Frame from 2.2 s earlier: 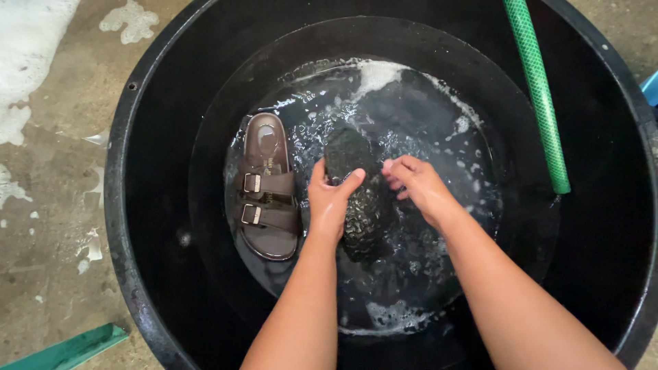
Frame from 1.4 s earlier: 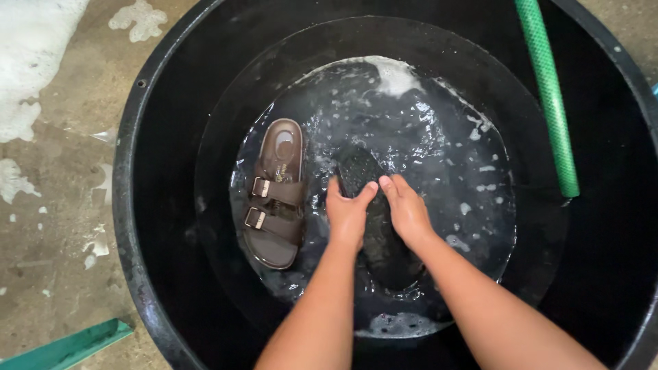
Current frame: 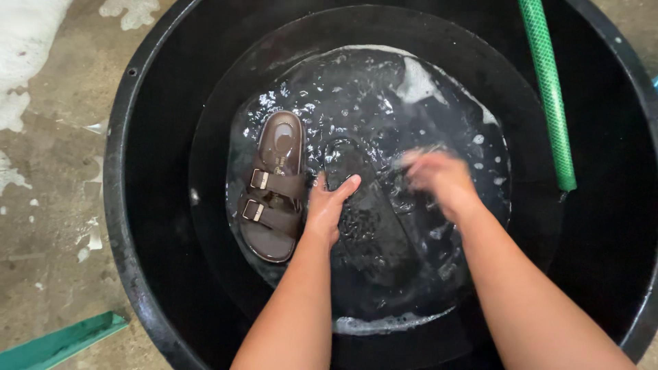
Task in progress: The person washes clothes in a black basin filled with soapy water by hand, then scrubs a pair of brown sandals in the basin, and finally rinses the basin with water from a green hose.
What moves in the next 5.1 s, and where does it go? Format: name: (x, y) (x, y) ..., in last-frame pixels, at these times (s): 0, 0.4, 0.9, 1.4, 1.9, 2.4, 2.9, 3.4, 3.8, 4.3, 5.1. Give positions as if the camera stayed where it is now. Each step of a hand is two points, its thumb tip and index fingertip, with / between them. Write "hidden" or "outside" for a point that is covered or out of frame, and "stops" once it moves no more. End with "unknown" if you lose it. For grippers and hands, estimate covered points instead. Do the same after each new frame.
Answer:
brown two-strap sandal: (370, 214) (368, 212) (373, 206) (374, 206) (399, 211) (390, 193) (362, 172) (369, 166) (366, 168) (362, 168) (375, 162)
left hand: (358, 182)/(340, 167) (361, 182)/(340, 165) (367, 179)/(345, 168) (366, 178)/(343, 168) (386, 194)/(365, 155) (371, 190)/(365, 181) (340, 158)/(355, 163) (354, 156)/(364, 168) (357, 161)/(359, 173) (351, 164)/(360, 170) (370, 165)/(358, 169)
right hand: (417, 173)/(411, 166) (399, 155)/(387, 158) (379, 174)/(385, 181) (383, 175)/(388, 181) (389, 176)/(402, 185) (399, 172)/(406, 166) (371, 182)/(371, 175) (374, 178)/(375, 173) (371, 182)/(377, 180) (372, 178)/(371, 178) (378, 183)/(383, 185)

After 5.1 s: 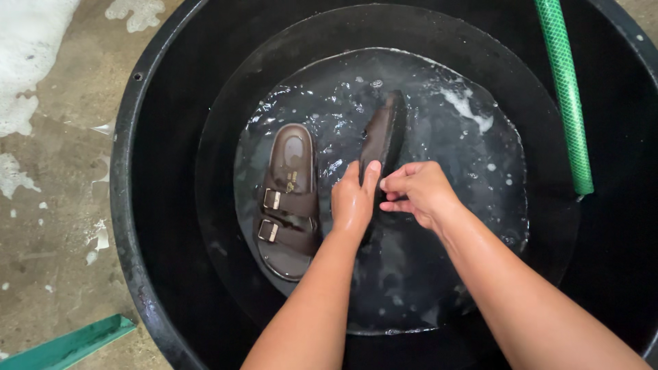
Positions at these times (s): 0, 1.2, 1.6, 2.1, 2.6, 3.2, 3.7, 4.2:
brown two-strap sandal: (380, 159) (371, 168) (370, 162) (367, 165) (376, 170) (383, 168) (384, 176) (383, 174)
left hand: (376, 162)/(363, 167) (352, 164)/(359, 166) (365, 167)/(358, 164) (357, 168)/(357, 164) (354, 172)/(350, 165) (365, 184)/(355, 179) (372, 197)/(359, 188) (366, 185)/(357, 185)
right hand: (384, 181)/(389, 183) (371, 182)/(376, 180) (374, 179)/(387, 182) (370, 182)/(380, 180) (426, 169)/(420, 170) (389, 169)/(420, 152) (387, 184)/(422, 165) (385, 184)/(420, 166)

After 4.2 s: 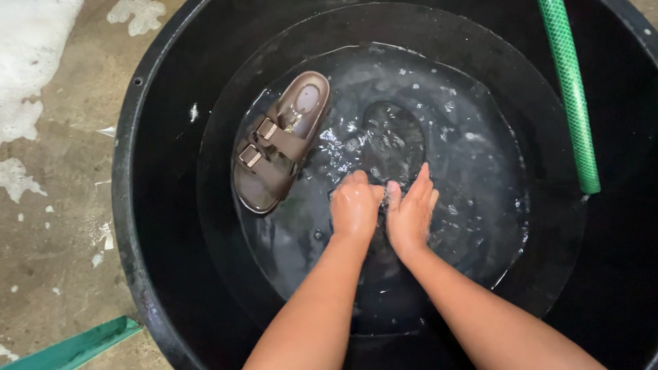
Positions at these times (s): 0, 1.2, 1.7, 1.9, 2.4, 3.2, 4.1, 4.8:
brown two-strap sandal: (390, 175) (383, 176) (412, 146) (420, 136) (392, 151) (389, 177) (386, 180) (392, 177)
left hand: (372, 187)/(363, 187) (366, 184)/(362, 188) (375, 163)/(370, 147) (388, 167)/(372, 137) (366, 163)/(362, 159) (367, 176)/(362, 184) (371, 185)/(362, 179) (377, 195)/(360, 183)
right hand: (391, 185)/(427, 166) (387, 185)/(421, 163) (427, 160)/(449, 142) (432, 157)/(454, 141) (410, 160)/(436, 137) (404, 180)/(428, 163) stops

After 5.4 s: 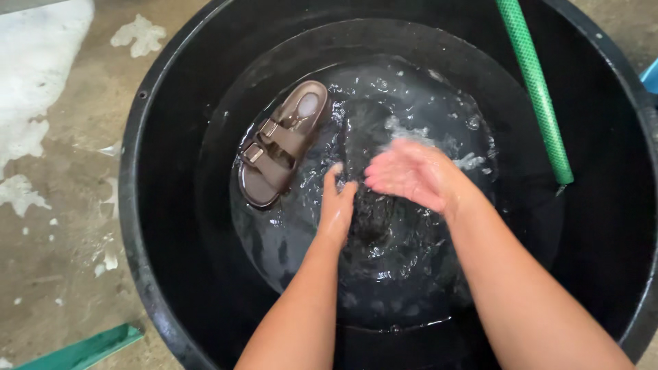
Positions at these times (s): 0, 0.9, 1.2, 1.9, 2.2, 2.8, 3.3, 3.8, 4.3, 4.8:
brown two-strap sandal: (370, 181) (382, 179) (394, 179) (384, 177) (373, 188) (369, 169) (423, 125) (409, 128) (406, 134) (363, 173)
left hand: (349, 180)/(342, 165) (367, 184)/(354, 168) (378, 190)/(364, 166) (376, 194)/(356, 175) (356, 181)/(346, 169) (347, 165)/(345, 153) (384, 177)/(380, 128) (379, 177)/(367, 136) (378, 173)/(368, 145) (342, 188)/(336, 180)
right hand: (404, 147)/(384, 166) (390, 166)/(421, 148) (399, 170)/(429, 153) (393, 175)/(414, 153) (408, 167)/(412, 155) (401, 132)/(413, 137) (448, 112)/(427, 114) (428, 119)/(419, 118) (418, 122)/(418, 128) (385, 158)/(384, 168)

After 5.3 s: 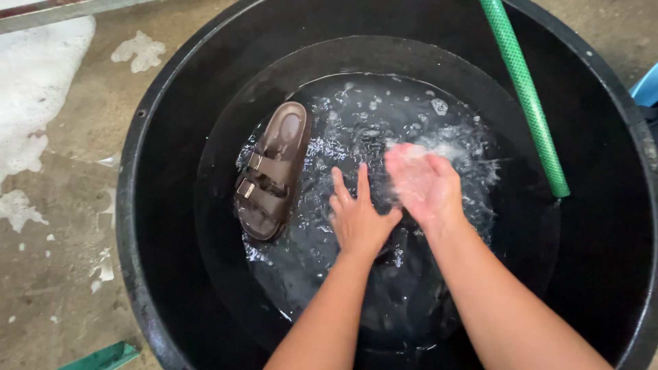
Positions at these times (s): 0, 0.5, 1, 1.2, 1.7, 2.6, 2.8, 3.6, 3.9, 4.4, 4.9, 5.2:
brown two-strap sandal: (365, 195) (368, 204) (371, 222) (372, 233) (401, 256) (383, 201) (375, 210) (387, 210) (379, 212) (336, 200) (369, 203) (388, 207)
left hand: (399, 214)/(365, 167) (343, 195)/(356, 194) (348, 198)/(333, 192) (352, 205)/(350, 173) (380, 217)/(372, 209) (343, 194)/(342, 199) (321, 192)/(336, 208) (351, 198)/(353, 195) (349, 195)/(345, 211) (344, 182)/(287, 185) (360, 193)/(322, 189) (354, 199)/(346, 188)
right hand: (428, 156)/(407, 151) (391, 175)/(399, 157) (390, 188)/(389, 189) (448, 174)/(432, 175) (438, 161)/(433, 157) (362, 190)/(380, 182) (353, 198)/(360, 212) (364, 193)/(371, 195) (355, 193)/(372, 206) (462, 163)/(449, 160) (358, 195)/(364, 195) (381, 192)/(386, 188)

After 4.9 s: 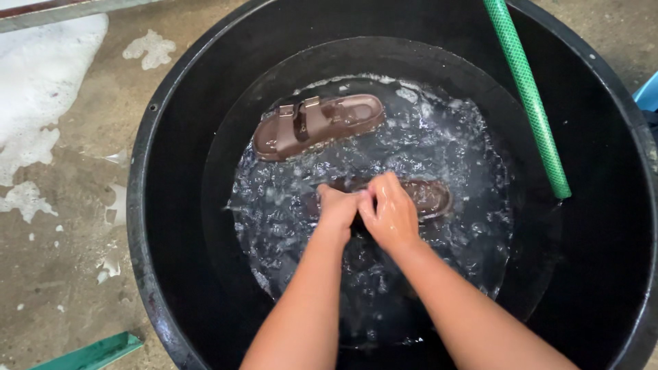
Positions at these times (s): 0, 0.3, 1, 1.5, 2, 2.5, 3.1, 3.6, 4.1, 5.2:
brown two-strap sandal: (378, 200) (397, 205) (383, 187) (369, 213) (362, 220) (354, 193) (368, 248) (374, 251) (379, 250) (358, 211)
left hand: (369, 189)/(330, 185) (362, 195)/(355, 184) (332, 159)/(330, 160) (316, 153)/(312, 167) (316, 179)/(314, 168) (309, 131)/(318, 120) (351, 179)/(349, 169) (365, 191)/(361, 185) (362, 193)/(359, 183) (306, 192)/(290, 177)
right hand: (369, 191)/(374, 191) (390, 189)/(396, 186) (407, 164)/(400, 180) (388, 187)/(369, 182) (379, 210)/(376, 201) (471, 176)/(460, 171) (357, 199)/(359, 185) (377, 184)/(381, 190) (420, 157)/(403, 158) (419, 157)/(395, 162)

